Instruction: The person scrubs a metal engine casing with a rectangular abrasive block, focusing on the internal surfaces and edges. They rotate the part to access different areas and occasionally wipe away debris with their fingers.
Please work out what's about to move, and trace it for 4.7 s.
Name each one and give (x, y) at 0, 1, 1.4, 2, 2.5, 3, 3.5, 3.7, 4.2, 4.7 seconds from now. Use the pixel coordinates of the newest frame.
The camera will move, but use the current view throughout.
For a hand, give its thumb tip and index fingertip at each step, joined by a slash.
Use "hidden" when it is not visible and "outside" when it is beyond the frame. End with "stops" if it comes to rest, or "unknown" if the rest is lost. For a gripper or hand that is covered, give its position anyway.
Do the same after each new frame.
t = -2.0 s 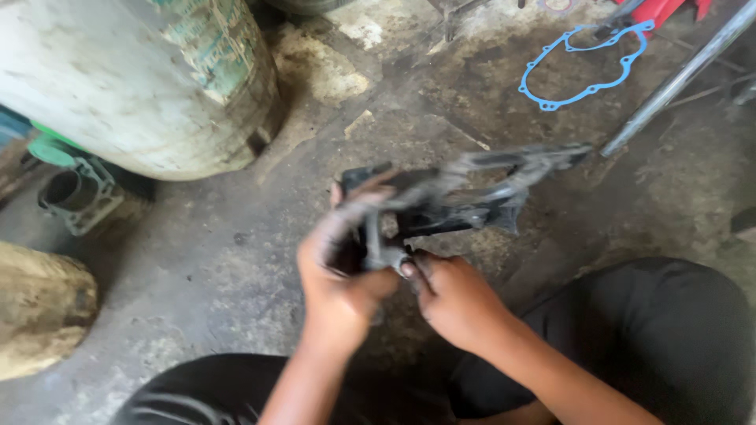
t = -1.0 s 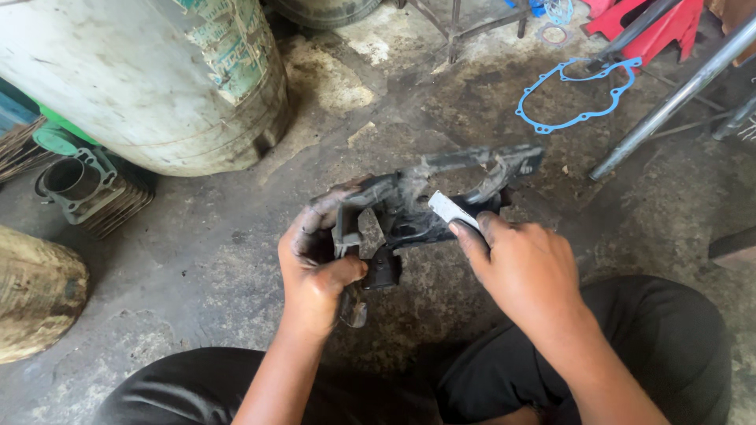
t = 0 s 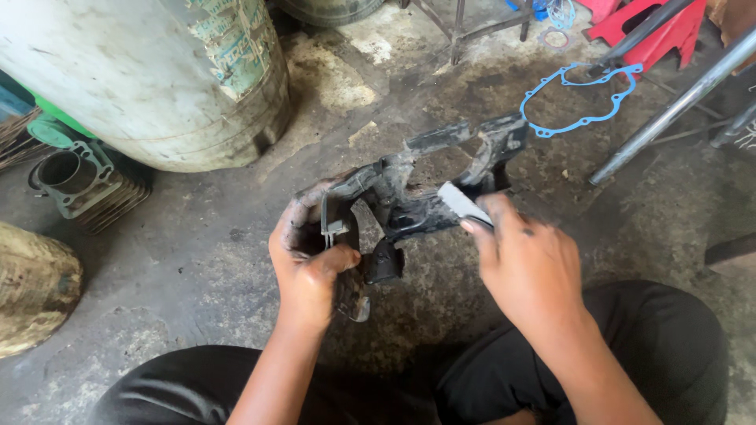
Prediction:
flat scraper blade with black handle: (465, 207) (437, 207) (435, 203) (430, 207) (450, 218) (441, 210) (430, 216) (419, 217) (414, 220) (424, 220)
left hand: (347, 257)/(339, 188) (359, 263)/(355, 196) (366, 261)/(356, 195) (359, 259)/(348, 200) (333, 244)/(326, 192) (344, 250)/(339, 194) (354, 256)/(354, 194) (354, 257)/(356, 196) (345, 258)/(347, 196) (355, 259)/(356, 203)
right hand: (473, 228)/(485, 210) (431, 209)/(450, 225) (435, 203)/(445, 238) (438, 209)/(448, 230) (462, 230)/(464, 223) (455, 228)/(445, 191) (450, 237)/(438, 208) (440, 249)/(420, 217) (436, 249)/(415, 220) (449, 251)/(419, 208)

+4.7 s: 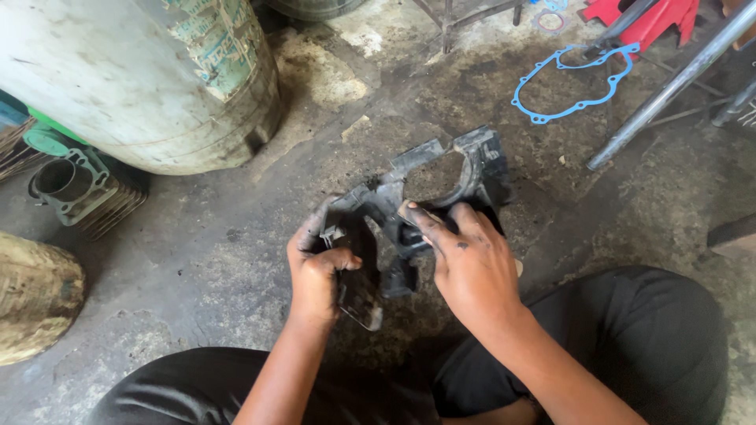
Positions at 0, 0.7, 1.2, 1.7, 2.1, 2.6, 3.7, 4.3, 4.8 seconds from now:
black engine casing: (396, 207) (404, 205) (401, 204) (408, 201) (418, 213) (401, 188) (389, 193) (385, 201) (407, 216)
flat scraper blade with black handle: (413, 218) (475, 203) (408, 242) (397, 263) (381, 261) (380, 274) (386, 297) (377, 314) (366, 307)
left hand: (345, 260)/(345, 203) (344, 247)/(339, 200) (346, 248)/(339, 206) (339, 249)/(334, 198) (349, 258)/(347, 198) (320, 238)/(314, 179) (318, 239)/(305, 178) (336, 248)/(329, 180) (352, 259)/(355, 192)
right hand: (441, 249)/(407, 207) (477, 221)/(489, 189) (415, 263)/(420, 240) (409, 278)/(411, 262) (399, 274)/(392, 260) (394, 292)/(390, 275) (388, 312)/(392, 297) (380, 322)/(386, 307) (376, 321)/(382, 302)

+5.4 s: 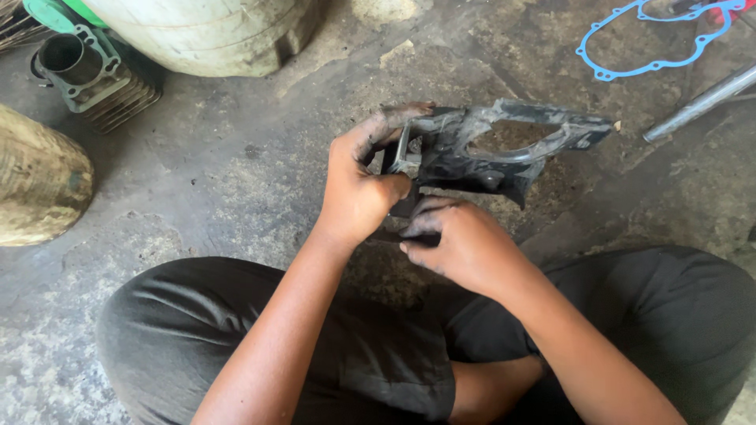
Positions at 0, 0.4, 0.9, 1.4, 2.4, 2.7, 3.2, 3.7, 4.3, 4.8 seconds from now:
black engine casing: (467, 151) (462, 149) (461, 146) (417, 70) (473, 98) (459, 104) (445, 124) (421, 128) (360, 134) (344, 140)
flat scraper blade with black handle: (408, 238) (411, 243) (413, 242) (595, 250) (579, 174) (571, 180) (542, 179) (538, 185) (524, 167) (498, 172)
left hand: (400, 183)/(424, 113) (398, 183)/(419, 109) (397, 178)/(414, 106) (314, 116)/(321, 101) (361, 137)/(384, 127) (395, 144)/(385, 136) (399, 167)/(394, 148) (377, 178)/(381, 162) (350, 168)/(359, 147) (347, 169)/(357, 167)
right hand: (407, 252)/(411, 236) (409, 256)/(416, 241) (409, 255)/(415, 243) (619, 275)/(572, 233) (528, 188)/(544, 175) (535, 190)/(550, 172) (517, 191)/(522, 178) (510, 199)/(518, 196) (521, 187)/(510, 169) (500, 187)/(506, 177)

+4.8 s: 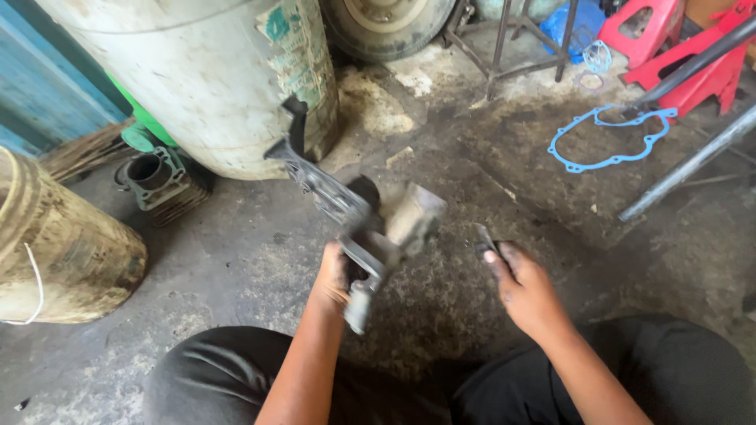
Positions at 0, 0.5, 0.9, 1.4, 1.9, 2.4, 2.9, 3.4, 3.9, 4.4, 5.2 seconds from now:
black engine casing: (360, 218) (382, 239) (435, 230) (435, 215) (420, 196) (425, 202) (412, 189) (408, 180) (396, 166) (402, 164) (402, 172)
flat scraper blade with black handle: (490, 244) (558, 240) (566, 231) (460, 224) (450, 207) (457, 217) (459, 215) (491, 220) (497, 218) (499, 224) (483, 227)
left hand: (362, 242)/(371, 240) (410, 238)/(418, 232) (439, 249)/(450, 248) (432, 224)/(445, 228) (417, 216)/(417, 211) (419, 228)/(423, 232) (409, 222)/(412, 226) (387, 211)/(389, 208) (393, 189)/(393, 181) (373, 187)/(364, 165) (337, 181)/(372, 176)
right hand: (492, 257)/(498, 248) (560, 251)/(557, 252) (557, 240)/(570, 225) (463, 234)/(478, 219) (463, 232)/(460, 212) (480, 246)/(465, 225) (467, 243)/(463, 210) (489, 237)/(490, 210) (493, 235)/(491, 210) (494, 240)/(494, 215) (483, 246)/(483, 224)

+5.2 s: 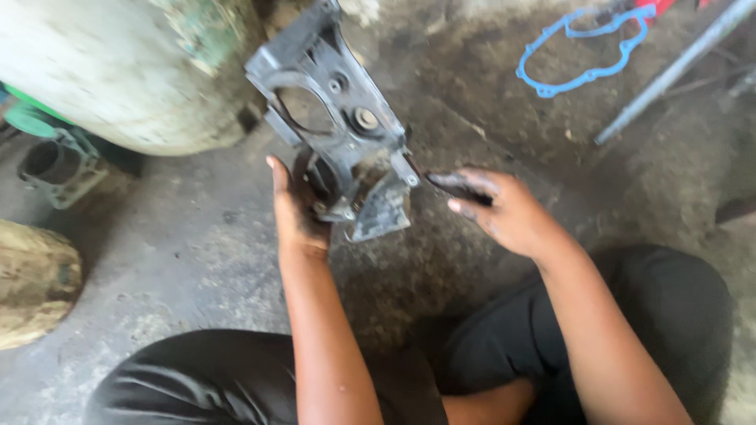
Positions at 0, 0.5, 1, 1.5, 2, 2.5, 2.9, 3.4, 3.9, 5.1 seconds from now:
black engine casing: (348, 136) (353, 139) (377, 142) (377, 141) (387, 145) (378, 153) (397, 168) (393, 152) (385, 146) (392, 148)
flat scraper blade with black handle: (449, 187) (420, 191) (419, 183) (420, 179) (420, 170) (456, 192) (452, 206) (436, 177) (480, 156) (462, 193)
left hand: (269, 159)/(315, 145) (339, 166)/(339, 151) (372, 183)/(369, 157) (374, 182)/(373, 159) (389, 188)/(398, 177) (382, 173)/(390, 180) (390, 191)/(399, 177) (391, 191)/(396, 176) (387, 180)/(392, 167) (390, 177)/(388, 156)
right hand: (450, 209)/(449, 183) (429, 222)/(428, 192) (421, 207)/(418, 177) (423, 203)/(428, 180) (422, 197)/(425, 171) (454, 217)/(459, 186) (468, 239)/(463, 205) (444, 217)/(449, 196) (505, 166)/(485, 153) (481, 228)/(492, 198)

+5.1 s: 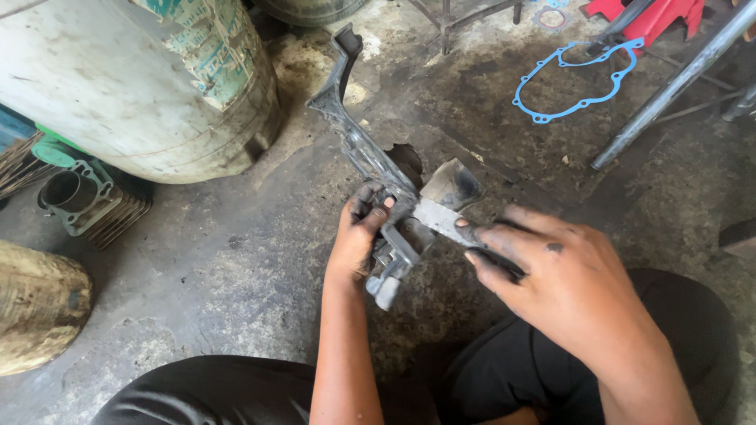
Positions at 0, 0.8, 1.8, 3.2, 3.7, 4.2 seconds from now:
black engine casing: (390, 179) (396, 178) (386, 190) (370, 185) (397, 180) (389, 178)
flat scraper blade with black handle: (456, 229) (443, 217) (433, 263) (430, 240) (423, 216) (445, 196)
left hand: (388, 208)/(386, 186) (392, 202)/(391, 192) (388, 203)/(390, 195) (381, 214)/(386, 215) (407, 236)/(409, 228) (392, 213)/(400, 203)
right hand: (476, 264)/(486, 233) (439, 239)/(443, 213) (452, 294)/(450, 256) (434, 268)/(436, 241) (434, 248)/(438, 221) (445, 230)/(444, 202)

